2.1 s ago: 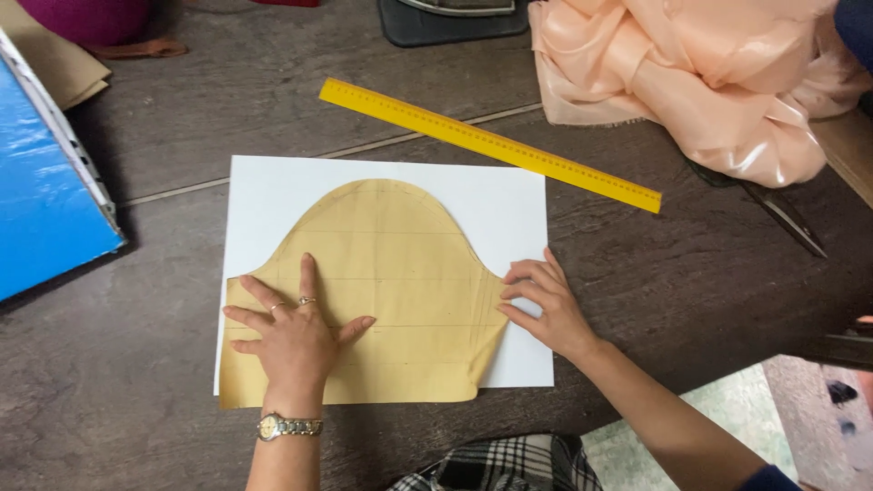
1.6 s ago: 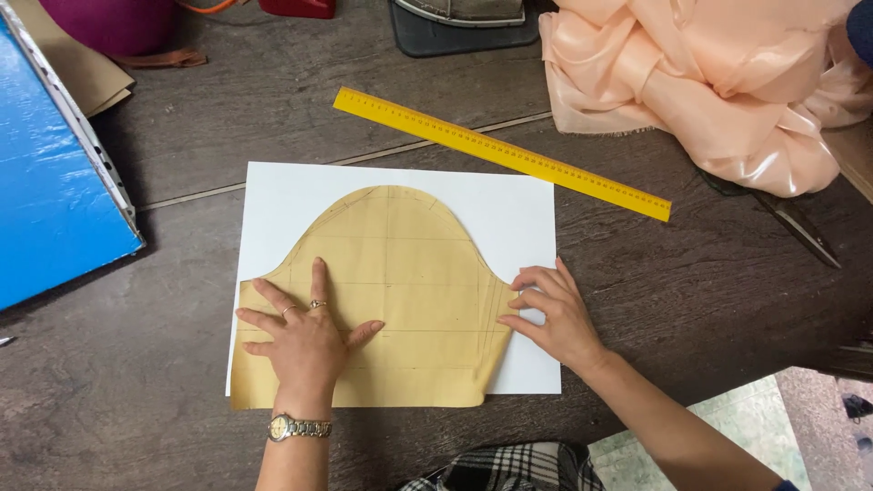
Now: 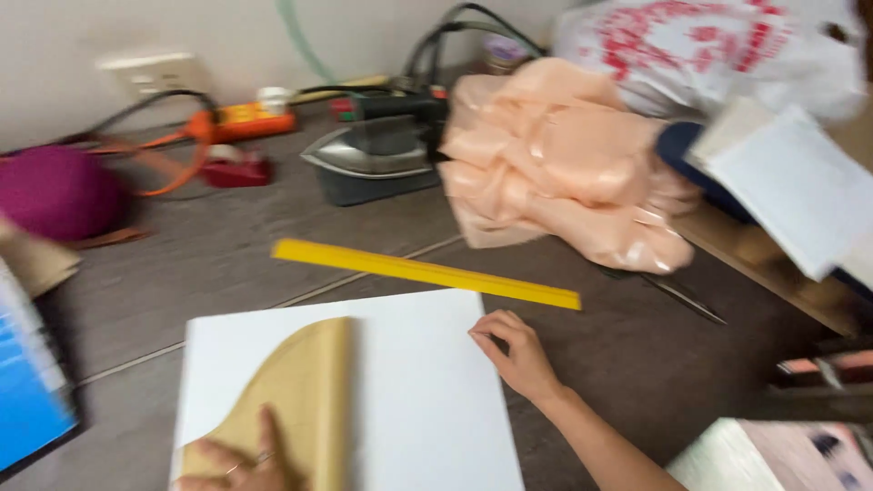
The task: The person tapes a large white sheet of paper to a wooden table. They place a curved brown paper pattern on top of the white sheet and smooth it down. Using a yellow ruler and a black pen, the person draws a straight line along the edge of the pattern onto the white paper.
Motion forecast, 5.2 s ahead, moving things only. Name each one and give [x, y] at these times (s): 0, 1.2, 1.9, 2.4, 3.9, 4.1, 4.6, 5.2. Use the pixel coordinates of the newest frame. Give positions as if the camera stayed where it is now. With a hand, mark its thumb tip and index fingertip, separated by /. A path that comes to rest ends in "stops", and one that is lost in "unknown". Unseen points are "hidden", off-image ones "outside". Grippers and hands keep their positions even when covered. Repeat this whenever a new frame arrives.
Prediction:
curved brown paper pattern: [289, 423] [292, 440] [309, 451] [331, 447] [342, 432] stops
yellow ruler: [430, 273] [300, 228] [110, 395] [316, 406] [334, 434] [330, 437] [324, 442] [319, 446]
left hand: [300, 455]/[239, 422] [321, 471]/[259, 409] [337, 470]/[263, 427] [344, 460]/[235, 427] unknown
right hand: [472, 337]/[468, 336] [308, 253]/[299, 248] [146, 423]/[154, 376] [336, 419]/[325, 398] [467, 424]/[458, 396] [505, 379]/[497, 357] [577, 265]/[565, 255] [627, 258]/[626, 259]

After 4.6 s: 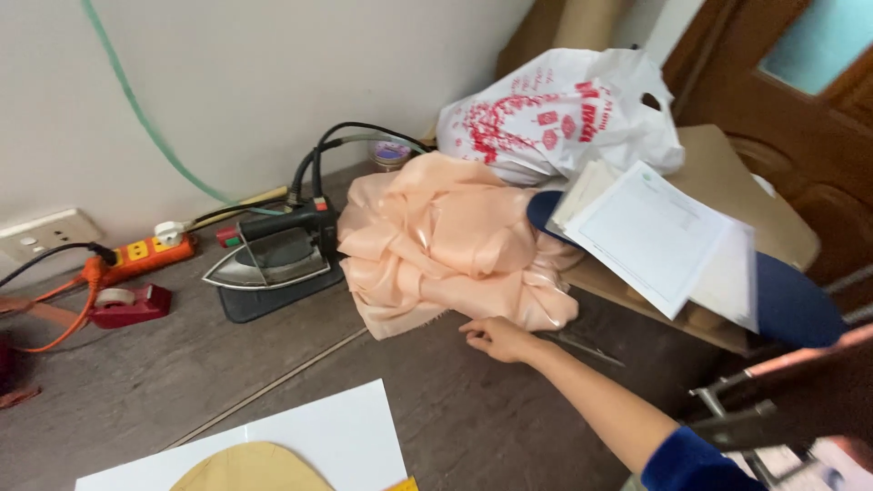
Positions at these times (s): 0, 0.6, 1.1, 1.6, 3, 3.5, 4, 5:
large dark tailor's scissors: [580, 346] [580, 346] [536, 334] [417, 451] outside stops
right hand: [472, 340]/[464, 331] [519, 324]/[520, 324] [552, 359]/[549, 328] [444, 464]/[436, 449] outside outside outside outside

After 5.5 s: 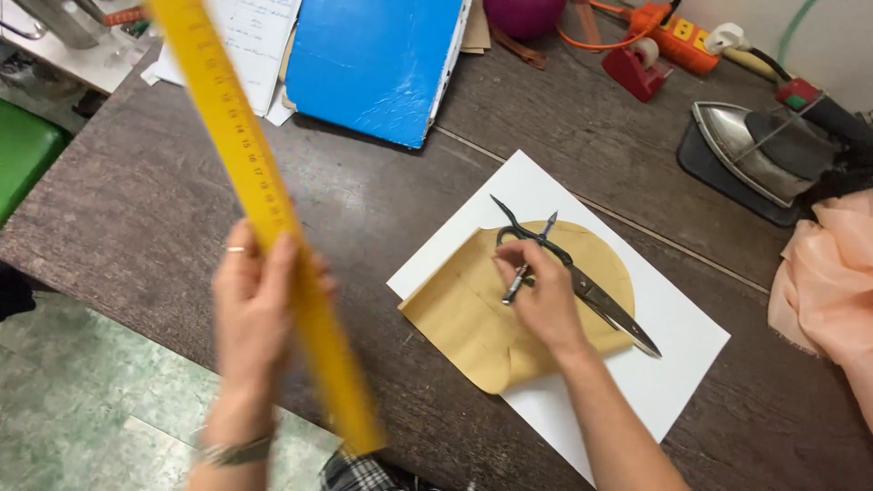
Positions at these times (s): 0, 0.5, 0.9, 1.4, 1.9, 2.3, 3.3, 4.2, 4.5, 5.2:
yellow ruler: [266, 211] [345, 370] [312, 346] [306, 347] [310, 341] [303, 341] [287, 348] [287, 350] [285, 350] [297, 332]
black pen: [529, 259] [523, 179] [487, 214] [474, 207] [473, 199] [474, 196] [474, 198] [472, 197] [469, 196] [434, 209]
left hand: [290, 235]/[292, 217] [363, 370]/[364, 337] [343, 337]/[340, 307] [338, 338]/[335, 309] [339, 333]/[336, 307] [340, 328]/[336, 302] [337, 324]/[335, 298] [339, 324]/[337, 299] [339, 323]/[337, 298] [324, 318]/[321, 290]
right hand: [496, 264]/[496, 251] [541, 161]/[507, 162] [478, 209]/[476, 201] [471, 207]/[465, 201] [471, 206]/[467, 203] [474, 204]/[468, 202] [476, 205]/[470, 202] [474, 203]/[469, 200] [473, 203]/[467, 201] [433, 218]/[420, 201]

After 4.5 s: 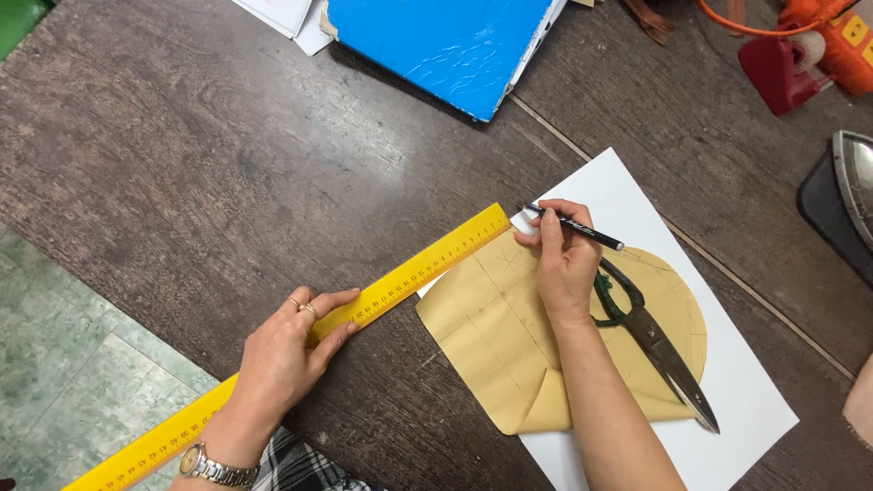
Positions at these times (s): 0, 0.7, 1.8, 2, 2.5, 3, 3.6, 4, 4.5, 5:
curved brown paper pattern: [546, 331] [550, 343] [583, 343] stops
yellow ruler: [284, 352] [301, 335] [301, 354] [307, 351] [302, 360] [304, 357] [308, 356] [314, 349] stops
black pen: [574, 225] [531, 255] [588, 218] [590, 219] [588, 218] stops
left hand: [353, 328]/[354, 295] [336, 322]/[338, 284] [358, 333]/[361, 299] [358, 333]/[360, 299] [361, 337]/[363, 302] stops
right hand: [550, 214]/[541, 208] [504, 233]/[491, 206] [558, 216]/[554, 212] [566, 213]/[558, 212] [563, 214]/[555, 209] [561, 216]/[554, 211] stops

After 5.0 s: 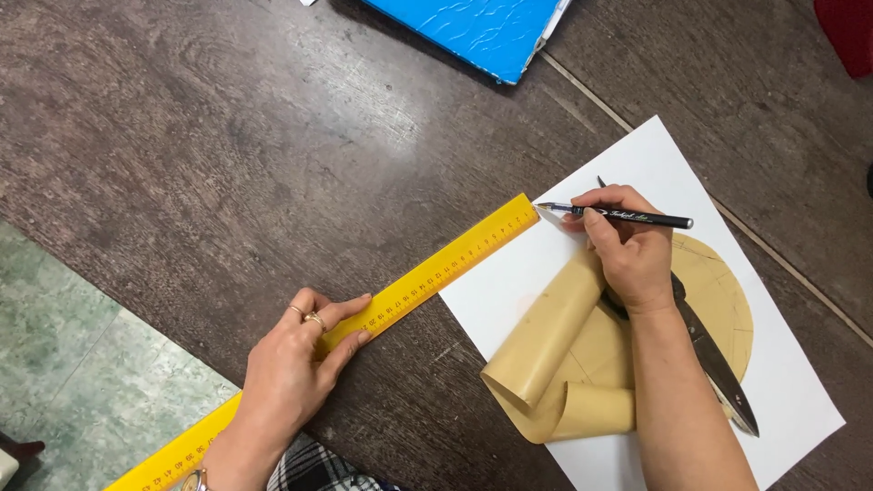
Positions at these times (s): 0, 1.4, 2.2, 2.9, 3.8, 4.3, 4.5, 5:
yellow ruler: [314, 352] [339, 340] [299, 356] outside outside outside outside [806, 395]
black pen: [617, 214] [605, 218] [704, 322] outside [821, 488] outside outside outside
left hand: [365, 339]/[366, 302] [361, 341]/[364, 303] [301, 347]/[296, 308] outside outside outside outside [617, 287]/[658, 267]
right hand: [588, 209]/[579, 205] [579, 214]/[571, 209] [681, 307]/[665, 287] [851, 482]/[836, 456] [797, 473]/[778, 450] outside outside outside

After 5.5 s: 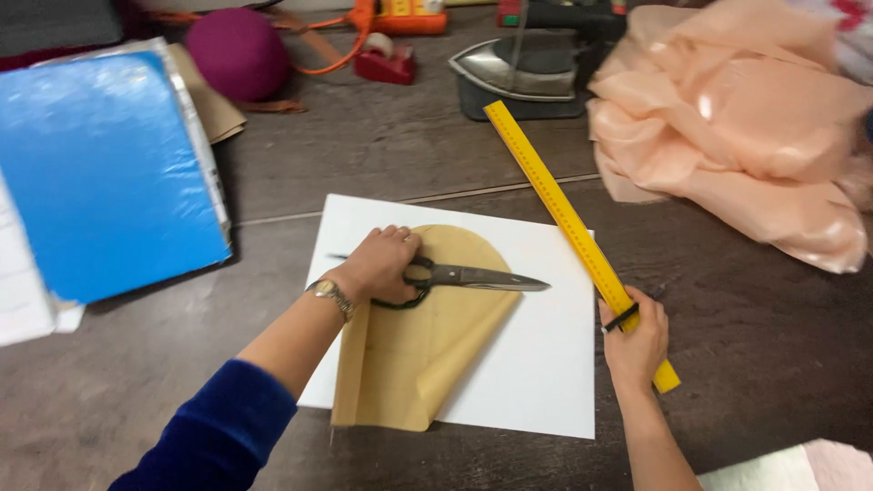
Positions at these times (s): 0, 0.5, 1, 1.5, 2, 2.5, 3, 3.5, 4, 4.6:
curved brown paper pattern: [423, 325] [417, 329] [441, 256] [442, 210] stops
yellow ruler: [582, 241] [581, 235] [581, 235] [576, 234] [578, 206] [615, 234] [601, 222] [461, 384] [455, 396] [457, 408]
large dark tailor's scissors: [443, 276] [437, 267] [360, 224] [371, 264] [293, 256] [270, 257] stops
black pen: [630, 312] [507, 326] [520, 233] [619, 295] [634, 310] [674, 365] [658, 351] [560, 385] [629, 426] [635, 443]
left hand: [413, 292]/[415, 256] [406, 292]/[413, 251] [328, 266]/[319, 222] [343, 298]/[342, 253] [285, 293]/[261, 269] [264, 293]/[235, 266] [368, 411]/[361, 354] [285, 400]/[280, 368] [298, 397]/[309, 371] [281, 400]/[289, 382]
right hand: [601, 305]/[627, 293] [474, 338]/[492, 306] [500, 234]/[527, 206] [601, 282]/[626, 265] [627, 314]/[636, 285] [654, 350]/[664, 336] [627, 340]/[642, 320] [546, 403]/[532, 377] [605, 415]/[620, 397] [615, 423]/[632, 411]

